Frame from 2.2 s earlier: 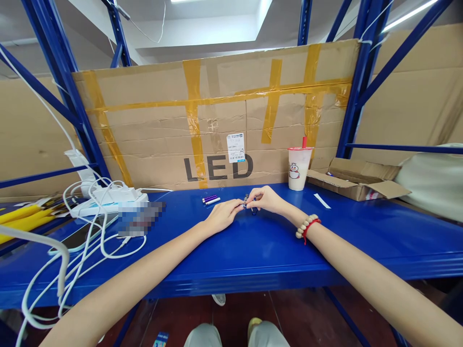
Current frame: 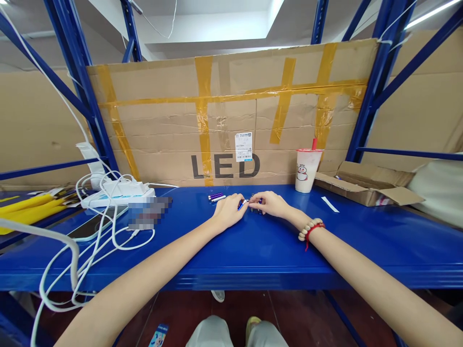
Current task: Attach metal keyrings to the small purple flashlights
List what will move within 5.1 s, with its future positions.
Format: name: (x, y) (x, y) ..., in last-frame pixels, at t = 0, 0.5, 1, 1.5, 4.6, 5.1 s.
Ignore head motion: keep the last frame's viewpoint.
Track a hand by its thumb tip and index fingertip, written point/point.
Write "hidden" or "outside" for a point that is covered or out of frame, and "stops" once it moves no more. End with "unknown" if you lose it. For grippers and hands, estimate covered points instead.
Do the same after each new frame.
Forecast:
left hand: (247, 202)/(244, 204) (246, 202)/(240, 210) (246, 197)/(239, 206) (248, 197)/(240, 208) (211, 282)/(220, 271) (249, 205)/(245, 207)
right hand: (249, 204)/(250, 206) (258, 190)/(255, 190) (262, 195)/(256, 192) (258, 197)/(253, 196) (243, 195)/(247, 196) (243, 196)/(244, 198)

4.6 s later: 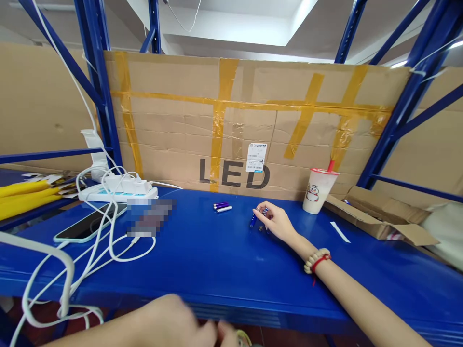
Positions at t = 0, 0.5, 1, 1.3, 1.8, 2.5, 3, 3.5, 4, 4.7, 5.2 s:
blue-purple mini flashlight: (253, 221) (251, 221) (244, 214) (246, 215) (251, 217) (240, 214) (242, 215) (244, 216) (244, 216) (245, 217) (248, 218)
metal end cap with keyring: hidden hidden hidden hidden hidden (268, 255) (253, 242) (252, 232) (252, 231) (253, 223) (258, 213)
left hand: (222, 322)/(232, 309) (259, 224)/(255, 224) (252, 212)/(252, 213) (255, 208)/(256, 220) (258, 215)/(258, 223) (248, 210)/(250, 216) (252, 212)/(252, 219) (254, 214)/(252, 220) (254, 214)/(252, 220) (254, 215)/(253, 222) (255, 217)/(255, 223)
right hand: (255, 212)/(257, 213) (255, 214)/(255, 215) (257, 228)/(256, 222) (258, 231)/(258, 230) (259, 208)/(256, 209) (261, 237)/(254, 229) (253, 246)/(252, 241) (251, 235)/(259, 237) (251, 234)/(255, 232) (250, 225)/(252, 227) (259, 210)/(259, 212)

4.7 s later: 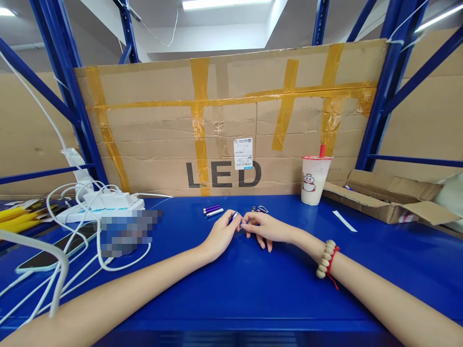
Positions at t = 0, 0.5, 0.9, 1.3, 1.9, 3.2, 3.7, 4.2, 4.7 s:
blue-purple mini flashlight: (232, 218) (235, 219) (238, 220) (239, 221) (243, 226) (241, 223) stops
metal end cap with keyring: (242, 224) (246, 211) (245, 215) (247, 217) (249, 225) (247, 220) stops
left hand: (241, 214)/(242, 222) (242, 216)/(244, 223) (243, 218)/(246, 225) (245, 220)/(248, 228) (246, 228)/(252, 229) (247, 222)/(253, 222) (247, 222)/(251, 224) (248, 220)/(249, 228) (248, 219)/(248, 231)
right hand: (238, 226)/(242, 228) (245, 208)/(247, 210) (244, 214)/(248, 216) (246, 218)/(249, 220) (249, 228)/(251, 229) (246, 222)/(250, 221) (246, 222)/(252, 217) (245, 219)/(244, 217) (249, 219)/(248, 219)

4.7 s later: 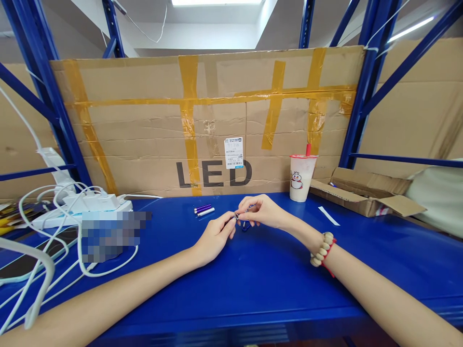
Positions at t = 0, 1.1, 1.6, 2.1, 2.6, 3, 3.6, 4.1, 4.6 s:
left hand: (238, 217)/(238, 228) (239, 222)/(241, 232) (239, 219)/(242, 228) (235, 217)/(240, 226) (238, 222)/(240, 235) (238, 221)/(240, 229) (238, 220)/(240, 229) (238, 217)/(241, 226) (236, 218)/(236, 215)
right hand: (238, 217)/(238, 217) (240, 220)/(243, 220) (238, 219)/(241, 218) (236, 218)/(241, 216) (238, 222)/(242, 221) (237, 221)/(240, 218) (237, 219)/(239, 218) (237, 219)/(241, 218) (240, 206)/(241, 208)

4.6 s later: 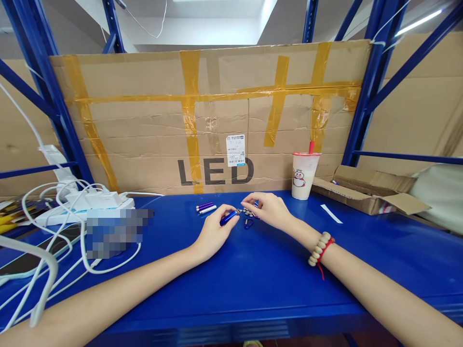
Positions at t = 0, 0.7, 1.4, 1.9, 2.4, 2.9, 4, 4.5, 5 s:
blue-purple mini flashlight: (227, 218) (224, 217) (222, 214) (220, 215) (220, 214) (218, 214) (221, 217) (222, 217) (222, 213)
metal end cap with keyring: (237, 212) (231, 209) (226, 208) (223, 208) (222, 207) (219, 206) (225, 210) (225, 209) (225, 205)
small purple carabiner clip: (248, 224) (248, 224) (248, 224) (245, 222) (241, 224) (235, 219) (236, 224) (239, 221) (239, 207)
left hand: (239, 215)/(239, 213) (235, 214)/(231, 217) (233, 212)/(228, 216) (232, 212)/(228, 218) (234, 211)/(227, 219) (231, 213)/(224, 218) (234, 217)/(226, 222) (236, 215)/(226, 222) (235, 208)/(227, 211)
right hand: (243, 203)/(243, 205) (261, 209)/(254, 208) (245, 215)/(250, 212) (245, 226)/(247, 225) (250, 227)/(246, 225) (242, 220)/(240, 220) (234, 229)/(245, 234) (235, 224)/(240, 230) (239, 208)/(240, 216)

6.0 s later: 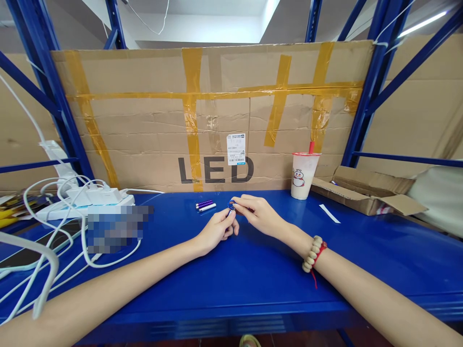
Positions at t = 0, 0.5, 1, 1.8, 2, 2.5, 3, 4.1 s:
blue-purple mini flashlight: (227, 213) (226, 211) (227, 213) (269, 190) hidden hidden hidden hidden
small purple carabiner clip: (232, 203) (234, 201) (238, 198) (267, 187) hidden hidden hidden hidden
silver mini flashlight: (208, 207) (208, 207) (208, 207) (210, 208) (210, 208) (211, 208) (224, 210) (239, 213)
left hand: (241, 210)/(236, 222) (238, 206)/(238, 214) (237, 214)/(233, 210) (221, 212)/(225, 207) (214, 209)/(214, 205) (213, 209)/(210, 207) (224, 211)/(226, 210) (242, 213)/(237, 218)
right hand: (235, 205)/(229, 207) (238, 202)/(232, 205) (244, 193)/(240, 198) (269, 181)/(267, 188) (262, 201)/(265, 204) (264, 193)/(259, 194) (250, 214)/(246, 212) (251, 217)/(250, 217)

